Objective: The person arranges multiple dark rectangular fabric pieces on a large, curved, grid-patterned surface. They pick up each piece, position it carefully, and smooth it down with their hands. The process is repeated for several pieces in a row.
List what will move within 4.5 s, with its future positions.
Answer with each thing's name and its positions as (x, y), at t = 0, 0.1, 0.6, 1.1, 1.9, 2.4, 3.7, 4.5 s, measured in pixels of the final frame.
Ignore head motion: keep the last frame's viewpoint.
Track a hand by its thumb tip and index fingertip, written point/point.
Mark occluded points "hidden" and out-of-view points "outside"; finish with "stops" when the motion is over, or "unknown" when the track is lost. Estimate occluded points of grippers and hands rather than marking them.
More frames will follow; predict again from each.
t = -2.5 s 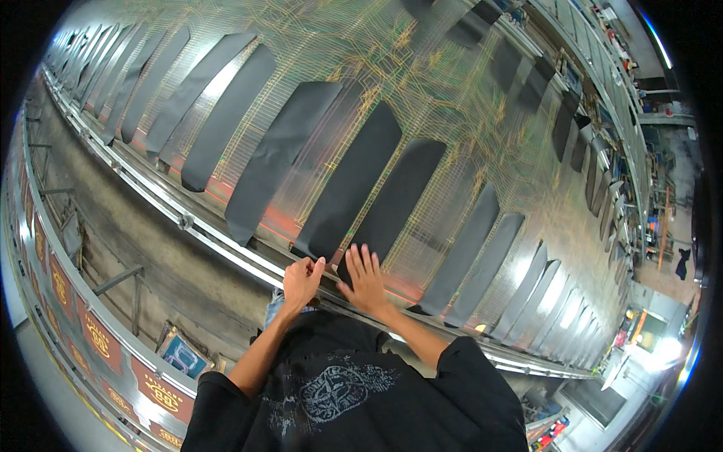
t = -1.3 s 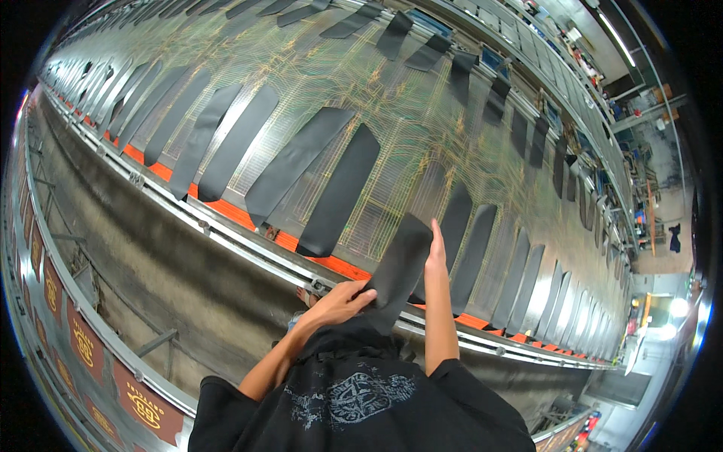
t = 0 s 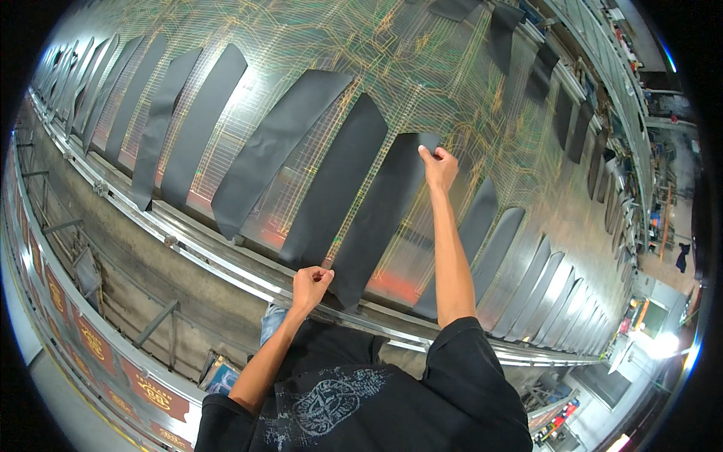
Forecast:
dark fabric strip: (378, 217) (377, 219) (380, 217) (379, 218) (381, 217) (381, 217) (373, 230) (395, 196)
left hand: (331, 271)/(327, 275) (331, 272)/(327, 277) (330, 270)/(326, 276) (330, 269)/(325, 276) (330, 269)/(326, 277) (331, 269)/(325, 276) (326, 283)/(315, 297) (251, 264)/(244, 276)
right hand: (422, 147)/(434, 163) (421, 147)/(434, 163) (421, 145)/(434, 162) (421, 146)/(432, 160) (422, 146)/(434, 161) (422, 146)/(434, 161) (376, 191)/(387, 167) (306, 312)/(327, 314)

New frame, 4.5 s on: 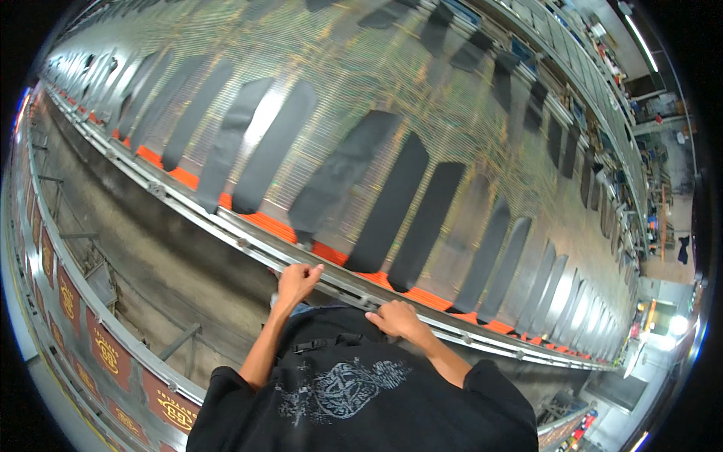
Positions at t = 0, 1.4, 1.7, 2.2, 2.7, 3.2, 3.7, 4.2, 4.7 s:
dark fabric strip: (339, 175) (339, 175) (353, 164) (331, 205) (317, 170) (313, 170) (311, 168) stops
left hand: (320, 266)/(309, 280) (290, 185)/(305, 217) (327, 196)/(319, 207) (288, 238)/(285, 246) (275, 222)/(275, 227) (275, 223)/(274, 231) stops
right hand: (366, 310)/(383, 313) (324, 221)/(333, 216) (323, 227)/(333, 224) (377, 154)/(376, 156) (355, 110)/(361, 115) stops

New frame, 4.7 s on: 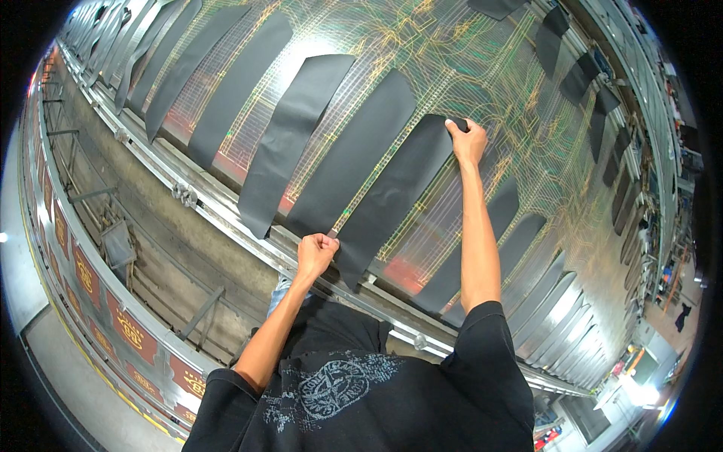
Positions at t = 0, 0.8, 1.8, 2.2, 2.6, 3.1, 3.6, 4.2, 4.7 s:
dark fabric strip: (392, 194) (394, 194) (305, 95) stops
dark fabric strip: (287, 139) (287, 139) (287, 139) (297, 134) (268, 167) (327, 120) (310, 78) (280, 116) (284, 119)
left hand: (337, 240)/(331, 248) (337, 241)/(331, 249) (265, 206)/(256, 204) (271, 190)/(266, 187) (221, 224)/(229, 227) (210, 192)/(216, 187) (242, 152)/(260, 130) (235, 172)/(238, 177) (240, 167)/(239, 173)
right hand: (448, 121)/(454, 126) (448, 122)/(466, 115) (337, 280)/(347, 259) (335, 276)/(356, 265) (330, 186)/(291, 192) (345, 66)/(363, 65) (291, 57)/(332, 34) (340, 57)/(348, 61) (343, 58)/(352, 65)

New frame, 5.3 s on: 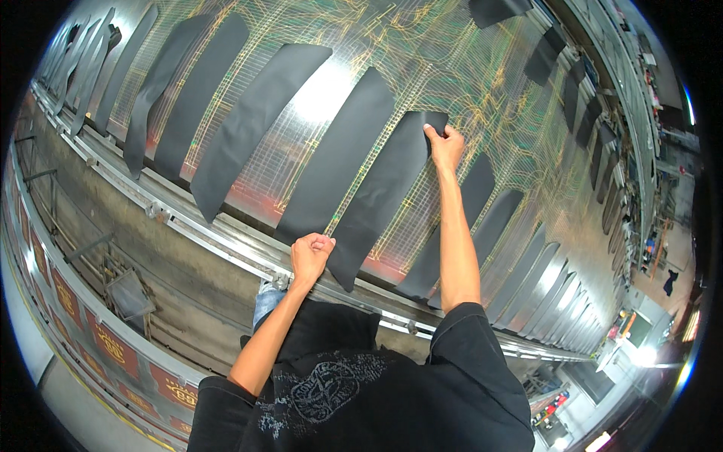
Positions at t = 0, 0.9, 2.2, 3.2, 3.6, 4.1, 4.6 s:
dark fabric strip: (382, 194) (381, 194) (381, 195) (391, 181) (399, 176) stops
left hand: (332, 239)/(327, 243) (333, 240)/(327, 243) (334, 240)/(329, 243) (330, 245)/(314, 255) (277, 251)/(267, 267) (220, 197)/(218, 208) (231, 179)/(234, 181)
right hand: (426, 125)/(432, 128) (425, 126)/(431, 130) (423, 126)/(438, 129) (343, 220)/(357, 190) (328, 284)/(339, 258) (329, 279)/(348, 269) (234, 230)/(238, 248)

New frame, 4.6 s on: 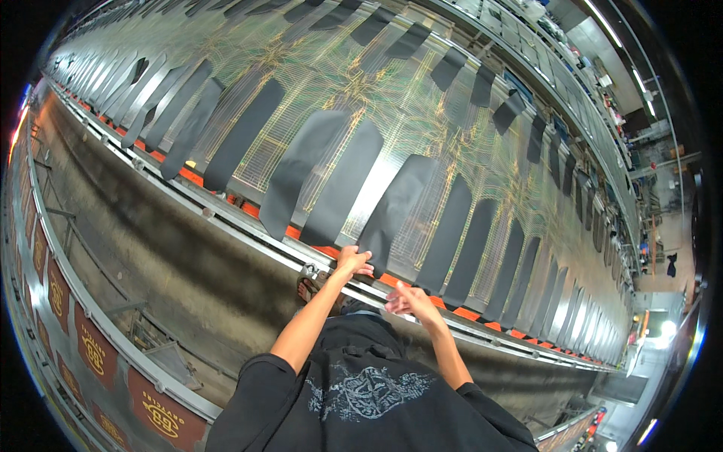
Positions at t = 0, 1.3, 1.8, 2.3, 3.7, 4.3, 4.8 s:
left hand: (370, 250)/(364, 253) (347, 258)/(343, 261) (346, 259)/(341, 263) stops
right hand: (402, 281)/(390, 299) (408, 157)/(412, 161) (407, 158)/(412, 161) (408, 157)/(412, 160) (408, 157)/(412, 160) (408, 157)/(412, 161) (408, 159)/(426, 154)

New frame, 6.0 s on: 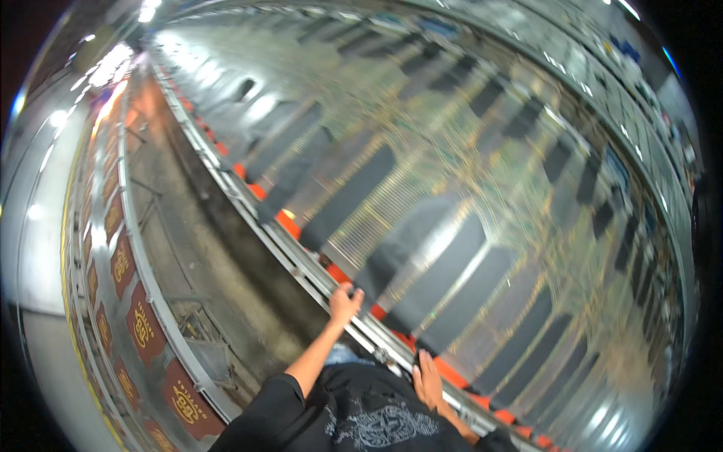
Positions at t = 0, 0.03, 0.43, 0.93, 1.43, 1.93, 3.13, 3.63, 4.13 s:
dark fabric strip: (398, 246) (402, 245) (409, 243) (393, 275) (402, 239) (381, 229) stops
left hand: (361, 290)/(351, 286) (361, 288)/(351, 284) (382, 279)/(379, 282) (348, 294)/(345, 302) (342, 268)/(339, 275) (333, 262)/(331, 264) stops
right hand: (414, 369)/(422, 351) (413, 366)/(422, 350) (394, 329)/(405, 328) (434, 239)/(421, 240) (450, 201)/(453, 202) (423, 187)/(428, 200) stops

